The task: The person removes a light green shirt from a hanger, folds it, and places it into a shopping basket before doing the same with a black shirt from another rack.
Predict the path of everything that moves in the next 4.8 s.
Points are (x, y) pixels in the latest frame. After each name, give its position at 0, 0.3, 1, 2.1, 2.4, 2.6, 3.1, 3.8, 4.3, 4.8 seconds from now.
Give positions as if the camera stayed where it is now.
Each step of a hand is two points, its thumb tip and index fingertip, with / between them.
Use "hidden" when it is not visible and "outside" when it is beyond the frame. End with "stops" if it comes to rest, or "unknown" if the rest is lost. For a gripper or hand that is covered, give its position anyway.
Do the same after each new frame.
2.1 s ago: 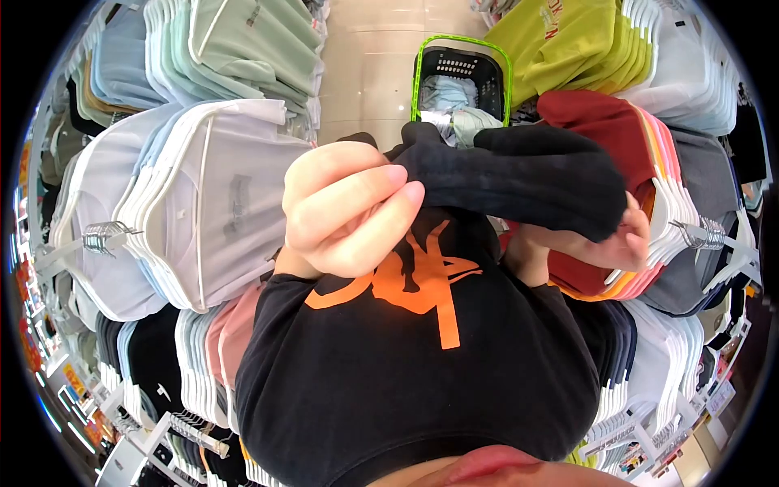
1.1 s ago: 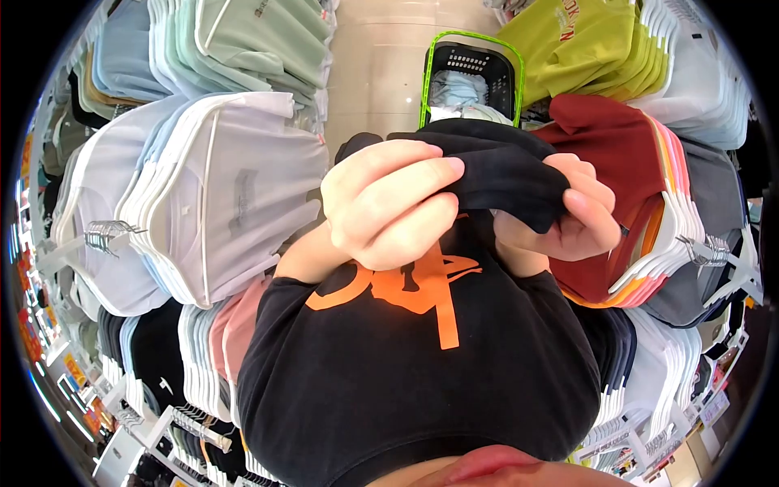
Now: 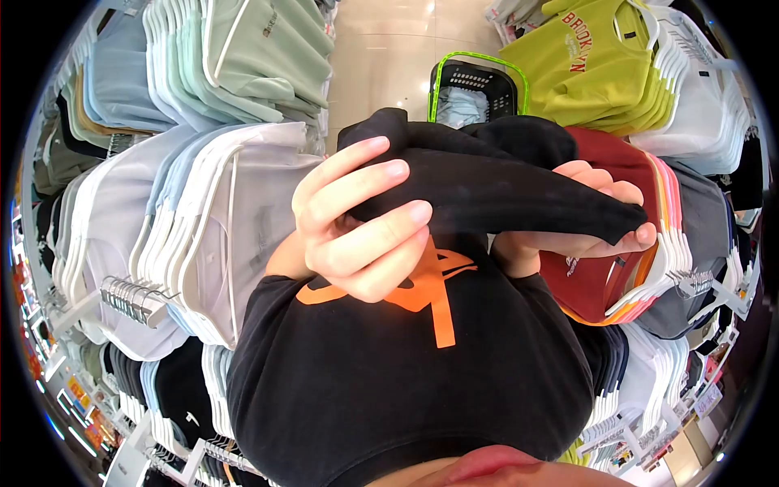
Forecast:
black T-shirt: (487, 180) (474, 152) (472, 144) (351, 124) (336, 140) (332, 136) (368, 133) (324, 92) (300, 107) (288, 120)
left hand: (419, 207)/(412, 227) (402, 175)/(367, 196) (406, 176)/(360, 193) (277, 42)/(284, 23) (250, 61)/(263, 22) (241, 62)/(253, 26) (356, 109)/(375, 60) (177, 73)/(212, 34) (175, 114)/(206, 60) (184, 139)/(199, 99)
right hand: (631, 236)/(648, 212) (619, 208)/(650, 191) (605, 152)/(639, 150) (421, 167)/(436, 160) (459, 149)/(457, 167) (468, 133)/(463, 160) (425, 97)/(422, 133) (523, 102)/(531, 124) (564, 104)/(523, 106) (554, 94)/(523, 105)

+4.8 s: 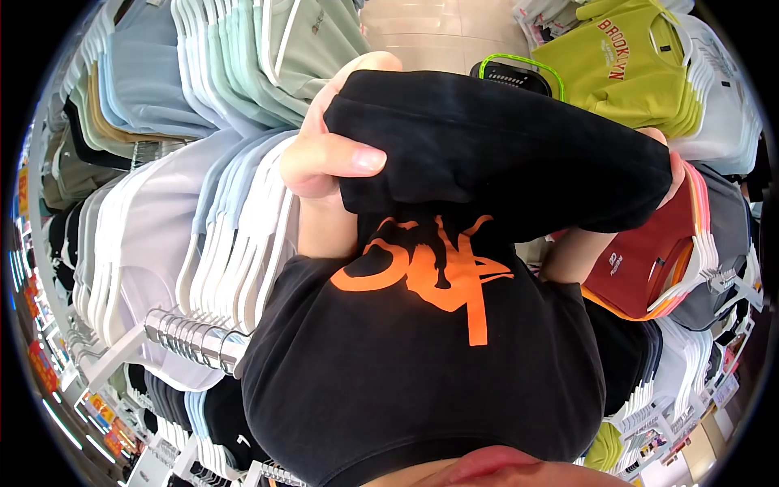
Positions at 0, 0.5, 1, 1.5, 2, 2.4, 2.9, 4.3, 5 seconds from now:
black T-shirt: (481, 149) (494, 157) (538, 158) (557, 200) (557, 259) (561, 260) (526, 161) (512, 160) (544, 190)
left hand: (355, 153)/(377, 99) (313, 144)/(333, 91) (430, 94)/(422, 58) (501, 164)/(493, 126) (489, 182)/(483, 190) (512, 158)/(502, 159) (383, 68)/(430, 51) (364, 168)/(383, 147) (394, 209)/(451, 176)
right hand: (671, 155)/(650, 159) (674, 162)/(652, 176) (678, 155)/(662, 154) (663, 221)/(635, 226) (627, 395)/(630, 370) (630, 388)/(629, 366) (674, 264)/(669, 258) (657, 171)/(621, 133) (648, 183)/(612, 145)

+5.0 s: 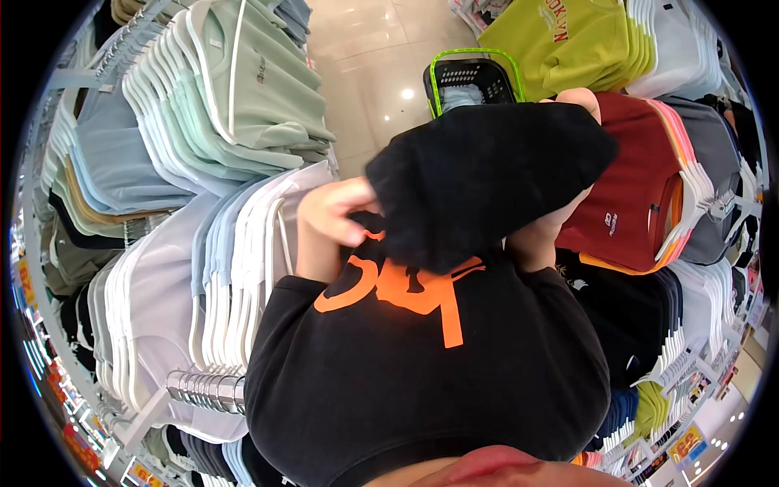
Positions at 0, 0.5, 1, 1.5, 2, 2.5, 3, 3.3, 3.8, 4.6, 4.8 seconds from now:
black T-shirt: (481, 177) (428, 136) (436, 163) (445, 166) (398, 134) (458, 118) (520, 80) (542, 89) (569, 93) (505, 60) (529, 51)
left hand: (349, 235)/(396, 189) (267, 139)/(296, 106) (307, 114)/(330, 102) (307, 108)/(342, 97) (352, 126)/(356, 87) (499, 191)/(497, 181) (543, 167)/(555, 157) (556, 178)/(575, 170) (581, 184)/(597, 178) outside/(350, 7) (401, 27)/(371, 11)
right hand: (587, 133)/(539, 108) (531, 128)/(528, 116) (560, 182)/(549, 203) (539, 159)/(541, 201) (508, 142)/(497, 151) (439, 134)/(441, 122) (475, 104)/(472, 87) (491, 95)/(488, 74) (514, 89)/(510, 62) (562, 65)/(573, 57) (546, 14)/(557, 15)

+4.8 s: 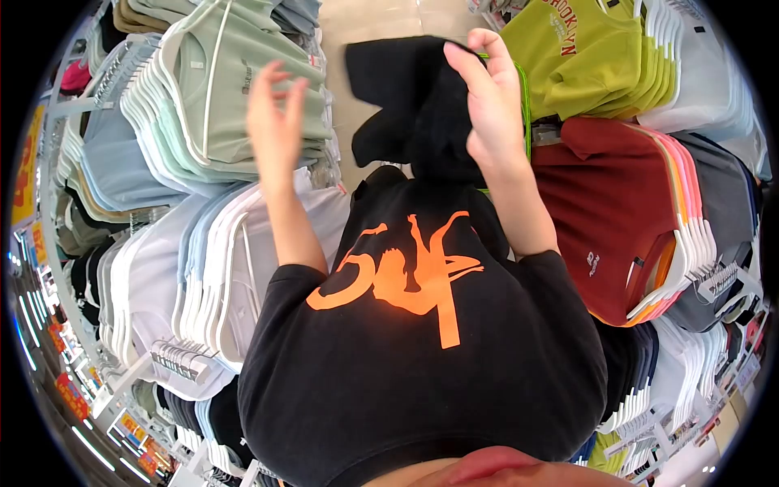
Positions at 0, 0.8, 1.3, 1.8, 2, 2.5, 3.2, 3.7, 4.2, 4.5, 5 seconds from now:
black T-shirt: (420, 103) (445, 63) (485, 83) (414, 109) (409, 127) (429, 96) (474, 151) (489, 172) (492, 202) (498, 206) (501, 206)
left hand: (306, 81)/(282, 64) (460, 151)/(417, 103) (349, 76)/(352, 64) (335, 36)/(371, 31) (390, 18)/(427, 33) (365, 32)/(396, 40) (393, 7)/(436, 28) (376, 9)/(436, 34) (370, 45)/(421, 56) (352, 54)/(403, 60) (351, 61)/(419, 78)
right hand: (451, 47)/(471, 45) outside (700, 57)/(713, 65) (589, 72)/(595, 69) (483, 134)/(492, 91) (470, 150)/(479, 126) (483, 235)/(508, 231) (499, 253)/(532, 252) (515, 273)/(534, 265) (525, 272)/(516, 239) (527, 269)/(516, 236)

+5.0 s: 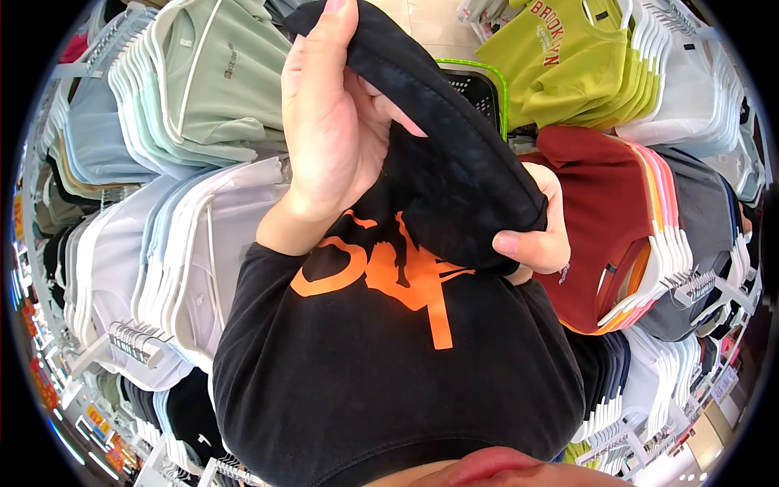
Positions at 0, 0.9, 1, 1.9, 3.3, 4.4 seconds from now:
black T-shirt: (460, 158) (422, 151) (420, 148) (407, 139) (359, 141) (442, 160)
left hand: (319, 8)/(381, 25) (275, 48)/(322, 60) (278, 45)/(320, 65) (244, 52)/(312, 75) (277, 66)/(310, 62) (446, 236)/(415, 190)
right hand: (492, 242)/(478, 202) (472, 200)/(495, 208) (474, 198)/(497, 206) (477, 192)/(503, 193) (360, 272)/(364, 266) (467, 128)/(467, 115)

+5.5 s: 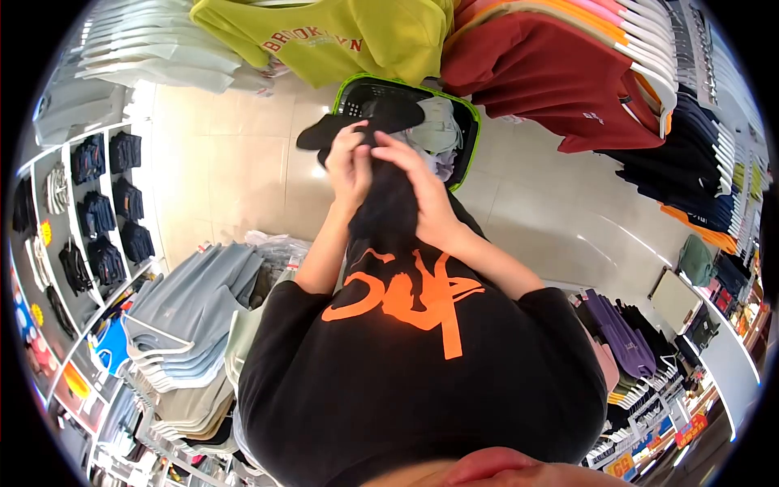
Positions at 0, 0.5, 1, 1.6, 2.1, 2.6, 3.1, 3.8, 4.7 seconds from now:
black T-shirt: (380, 164) (410, 146) (381, 131) (378, 129) (367, 120) (352, 139) (352, 139) (352, 139) hidden
black shopping basket with green rim: (414, 128) (414, 128) (414, 128) (414, 128) (414, 128) (387, 134) (377, 153) (297, 200) (299, 307)
left hand: (366, 142)/(363, 138) (411, 177)/(412, 175) (357, 139)/(356, 137) (354, 137)/(355, 135) (349, 133)/(349, 127) (333, 217)/(330, 210) (377, 291)/(378, 288) (326, 287)/(328, 283) (191, 369)/(186, 374)
right hand: (381, 195)/(379, 152) (425, 194)/(438, 184) (387, 161)/(384, 149) (376, 167)/(385, 152) (373, 160)/(380, 139) (422, 177)/(420, 169) (406, 167)/(404, 166) (315, 195)/(314, 193) (139, 348)/(132, 361)

